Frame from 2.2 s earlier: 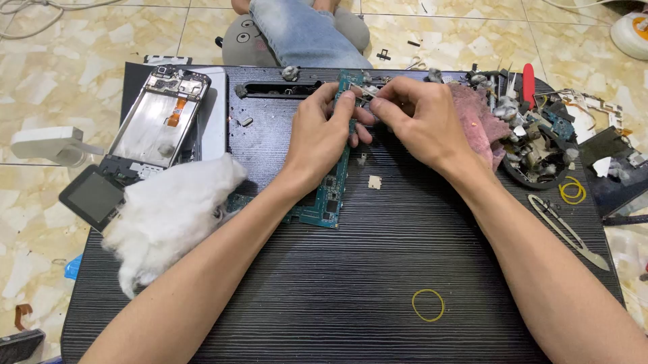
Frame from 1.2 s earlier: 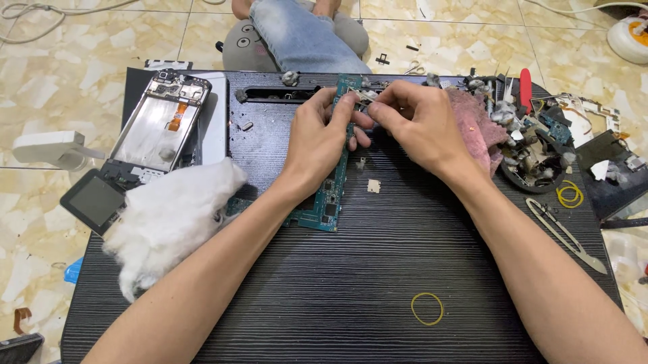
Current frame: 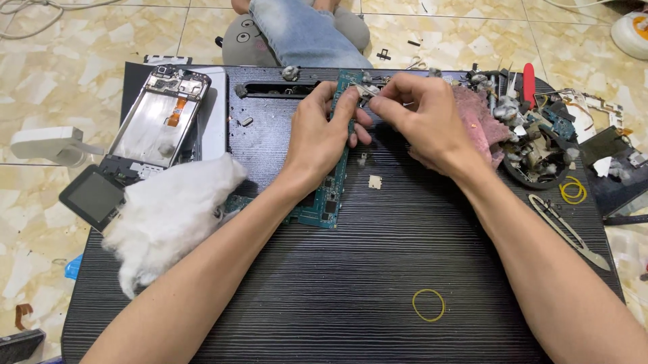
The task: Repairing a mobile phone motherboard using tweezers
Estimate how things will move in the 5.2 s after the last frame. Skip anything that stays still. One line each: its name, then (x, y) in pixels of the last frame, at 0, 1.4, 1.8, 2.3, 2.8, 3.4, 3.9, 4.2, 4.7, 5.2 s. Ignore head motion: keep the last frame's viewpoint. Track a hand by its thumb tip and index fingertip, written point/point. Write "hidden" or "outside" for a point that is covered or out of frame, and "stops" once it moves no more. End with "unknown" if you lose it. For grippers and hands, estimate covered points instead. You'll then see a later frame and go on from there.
teal L-shaped circuit board: (334, 178) (334, 178) (337, 177) (340, 178) (349, 167) (382, 140) (382, 142) (357, 151) (342, 147) (321, 156)
metal tweezers: (368, 92) (366, 92) (369, 90) (371, 90) (376, 79) (398, 85) (396, 88) (398, 76) (401, 56) (361, 82)
left hand: (351, 87)/(361, 95) (351, 88)/(362, 96) (357, 88)/(363, 97) (364, 88)/(363, 89) (353, 86)/(358, 78) (344, 63)/(347, 60) (358, 77)/(346, 60) (345, 78)/(351, 66) (324, 58)/(332, 62) (346, 56)/(330, 66)
right hand: (374, 102)/(373, 105) (370, 102)/(372, 106) (373, 100)/(374, 106) (371, 104)/(371, 106) (381, 86)/(379, 92) (370, 107)/(382, 92) (370, 113)/(384, 99) (370, 109)/(370, 112) (405, 60)/(394, 82) (368, 93)/(357, 75)

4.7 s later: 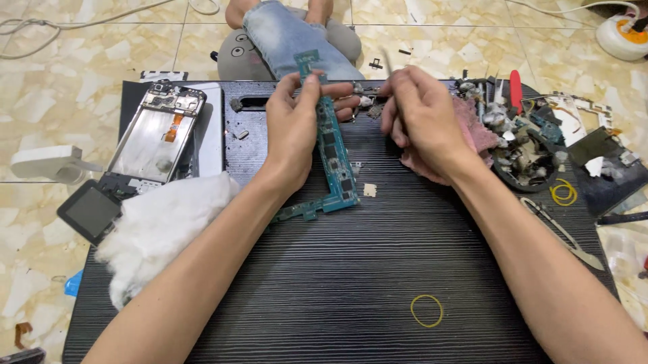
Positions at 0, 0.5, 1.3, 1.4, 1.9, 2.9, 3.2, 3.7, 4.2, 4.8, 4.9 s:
teal L-shaped circuit board: (335, 157) (316, 166) (293, 161) (286, 162) (285, 171) (294, 157) (292, 170) (289, 167) (301, 174) stops
metal tweezers: (389, 69) (351, 95) (326, 132) (319, 135) (318, 151) (319, 105) (326, 123) (320, 116) (334, 136) stops
pink cloth: (468, 129) (468, 129) (379, 158) (347, 198) (371, 152) (333, 150) (367, 137) (324, 151) (404, 129) (397, 123) (412, 119)
left hand: (315, 73)/(323, 76) (336, 71)/(321, 80) (315, 69)/(318, 85) (318, 77)/(313, 89) (311, 86)/(315, 99) (271, 67)/(291, 71) (289, 77)/(307, 84) (279, 71)/(299, 77) (300, 87)/(316, 97) stops
right hand: (393, 73)/(383, 94) (358, 105)/(347, 88) (386, 123)/(372, 123) (342, 162)/(328, 162) (389, 147)/(369, 131) (337, 168)/(329, 153) (372, 150)/(368, 135) (326, 165)/(315, 146) (407, 138)/(403, 125) (403, 132)/(393, 108) (425, 132)/(412, 107)

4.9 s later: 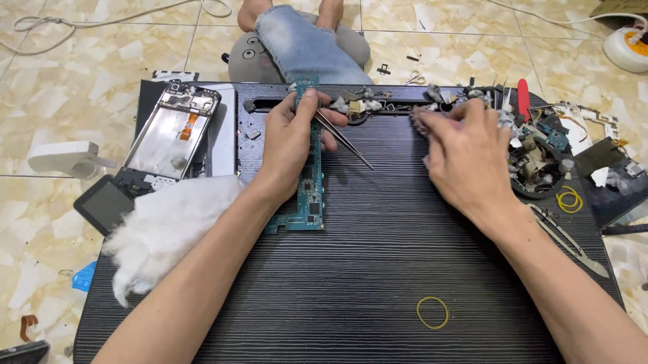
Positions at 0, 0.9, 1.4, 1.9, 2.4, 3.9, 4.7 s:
teal L-shaped circuit board: (312, 176) (300, 172) (309, 176) (327, 181) (335, 177) (344, 203) (338, 205)
metal tweezers: (343, 140) (328, 127) (340, 139) (352, 136) (361, 118) (410, 116) (414, 117)
pink cloth: (422, 123) (338, 164) (395, 132) (477, 147) stops
left hand: (312, 88)/(327, 103) (293, 85)/(315, 90) (309, 91)/(329, 100) (339, 99)/(354, 112) (344, 90)/(353, 102) (370, 151)/(349, 118) (353, 147)/(336, 120)
right hand: (434, 136)/(421, 112) (356, 176)/(343, 168) (403, 146)/(396, 132) (366, 136)/(365, 119) (373, 117)/(366, 99) (393, 112)/(378, 105) (382, 115)/(377, 107)

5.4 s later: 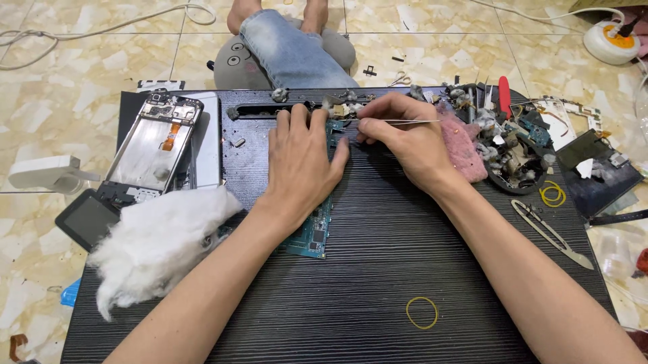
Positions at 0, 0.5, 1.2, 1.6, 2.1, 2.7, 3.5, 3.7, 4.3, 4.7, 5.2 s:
metal tweezers: (392, 120) (388, 117) (387, 119) (384, 120) (385, 127) (378, 141) (380, 129) (378, 135) (365, 154) (360, 157) (356, 163)
left hand: (342, 143)/(325, 117) (343, 140)/(321, 120) (346, 141)/(322, 114) (354, 142)/(323, 127) (352, 142)/(322, 139) stops
right hand: (358, 124)/(359, 111) (358, 121)/(360, 108) (353, 121)/(353, 111) (350, 128)/(358, 113) (352, 132)/(354, 116) (344, 144)/(343, 136) (349, 132)/(348, 119) (349, 137)/(346, 127) (340, 145)/(341, 148) (333, 144)/(340, 147) (329, 148)/(338, 152)

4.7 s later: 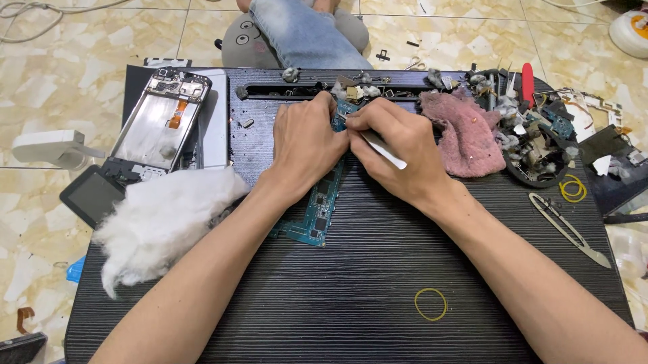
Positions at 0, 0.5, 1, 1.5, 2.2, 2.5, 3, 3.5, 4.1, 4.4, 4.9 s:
metal tweezers: (375, 143) (370, 149) (368, 146) (390, 119) (392, 112) stops
right hand: (347, 129)/(354, 132) (342, 132)/(351, 136) (348, 129)/(352, 135) (360, 114)/(360, 106) (364, 108)/(363, 98) stops

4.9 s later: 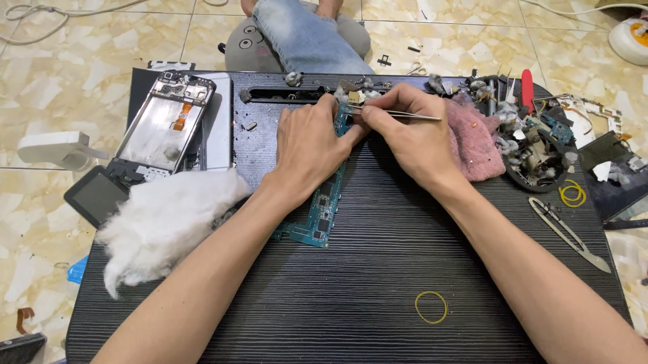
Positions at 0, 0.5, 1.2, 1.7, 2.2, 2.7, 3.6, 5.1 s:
teal L-shaped circuit board: (328, 188) (336, 185) (381, 165) (368, 178) (341, 181) (297, 188) (299, 187) (291, 185)
metal tweezers: (395, 113) (401, 111) (419, 100) (402, 114) (410, 111) (420, 104) (420, 85) (408, 84)
left hand: (359, 128)/(337, 123) (352, 131)/(340, 122) (384, 121)/(359, 90) (356, 124)/(339, 90) (354, 140)/(352, 107) (341, 145)/(363, 124) (348, 138)/(365, 115) (338, 123)/(353, 115)
right hand: (365, 109)/(365, 103) (371, 107)/(373, 97) (392, 89)/(396, 85) (371, 103)/(374, 95) (374, 97)/(379, 98) (387, 110)/(389, 106) (384, 93)/(396, 91) (370, 101)/(387, 98)

